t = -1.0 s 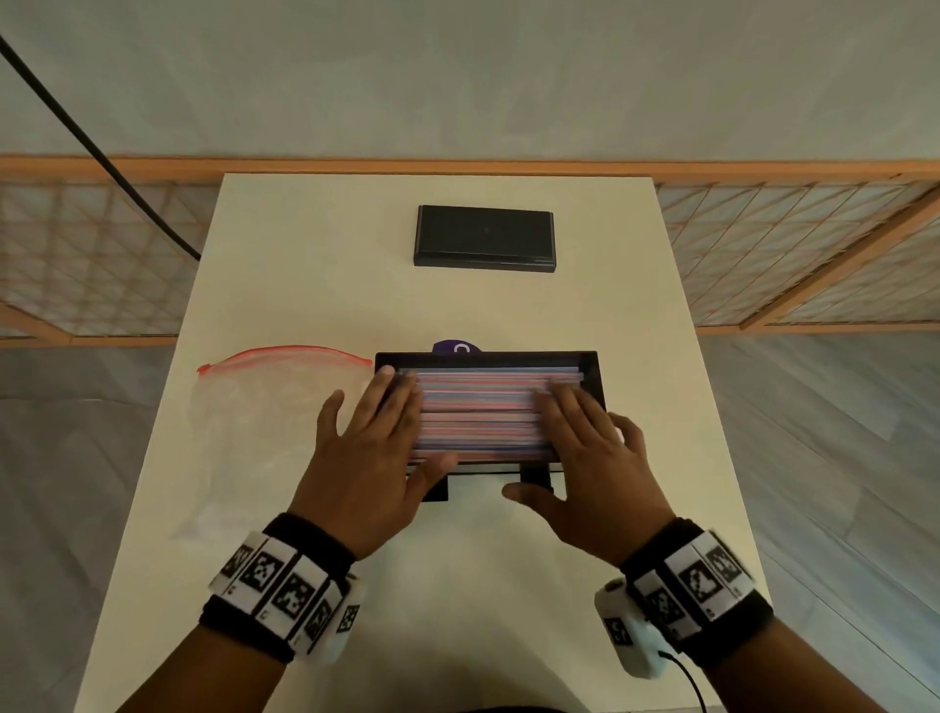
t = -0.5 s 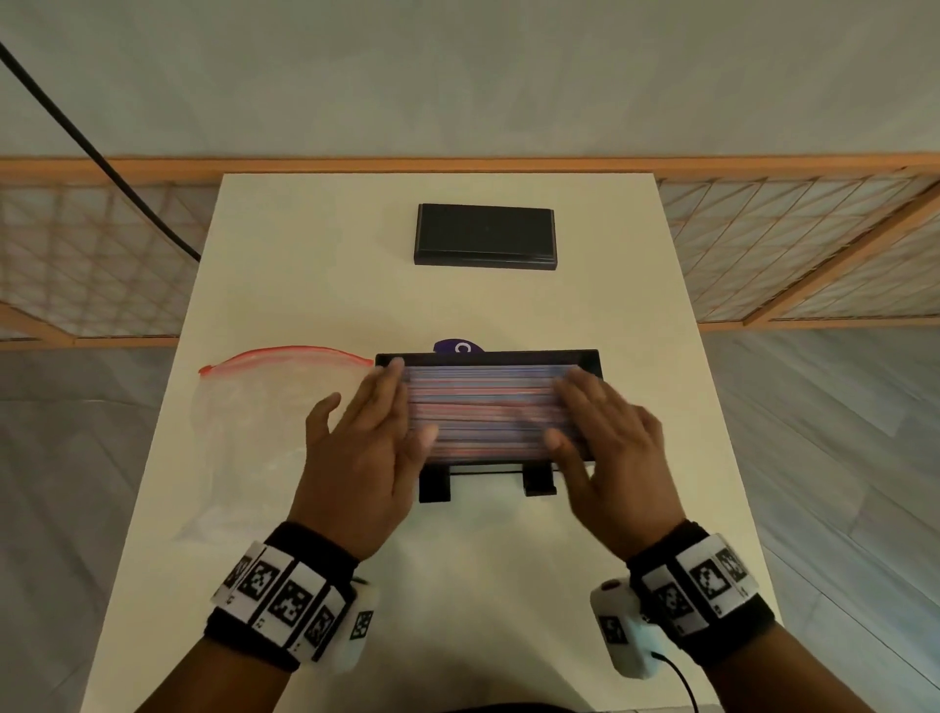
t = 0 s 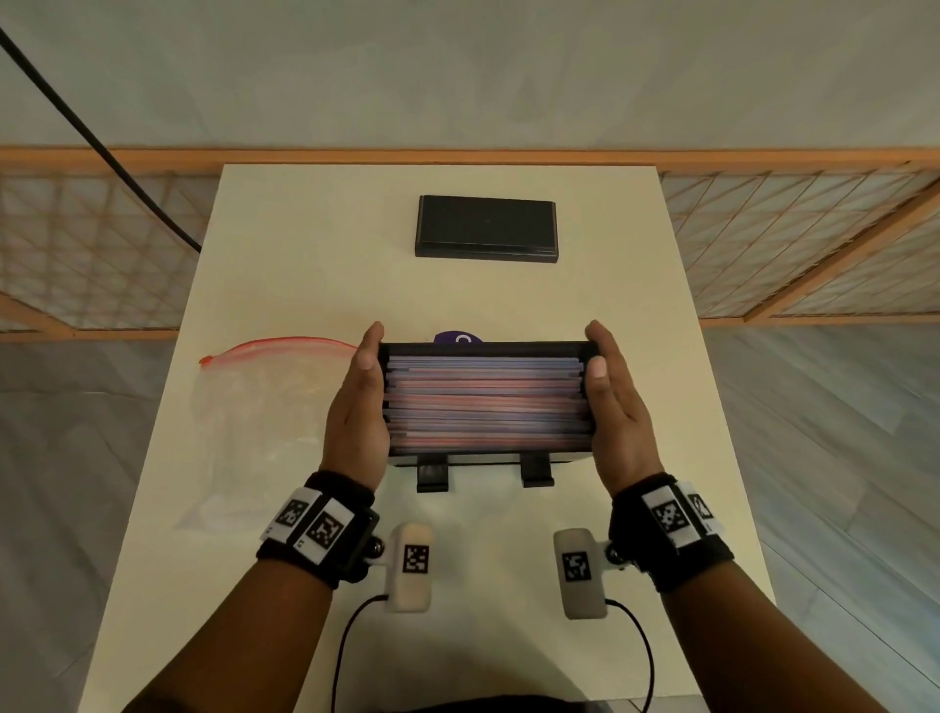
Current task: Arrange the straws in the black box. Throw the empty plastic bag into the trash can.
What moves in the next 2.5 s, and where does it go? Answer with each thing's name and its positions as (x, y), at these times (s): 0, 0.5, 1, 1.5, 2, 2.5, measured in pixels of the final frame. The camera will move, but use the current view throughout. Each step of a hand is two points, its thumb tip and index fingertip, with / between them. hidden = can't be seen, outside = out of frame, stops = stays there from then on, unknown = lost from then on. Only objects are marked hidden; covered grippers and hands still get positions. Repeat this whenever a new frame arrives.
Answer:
clear plastic bag with red zipper: (273, 429) (273, 429) (273, 429) (87, 480) (3, 538) (183, 536)
left hand: (366, 351)/(379, 323) (360, 344)/(379, 320) (308, 496)/(221, 407) (13, 528)/(15, 496) outside (183, 536)/(154, 544)
right hand: (598, 364)/(595, 328) (585, 361)/(591, 323) (379, 454)/(365, 396) outside/(49, 475) outside (154, 555)/(149, 542)

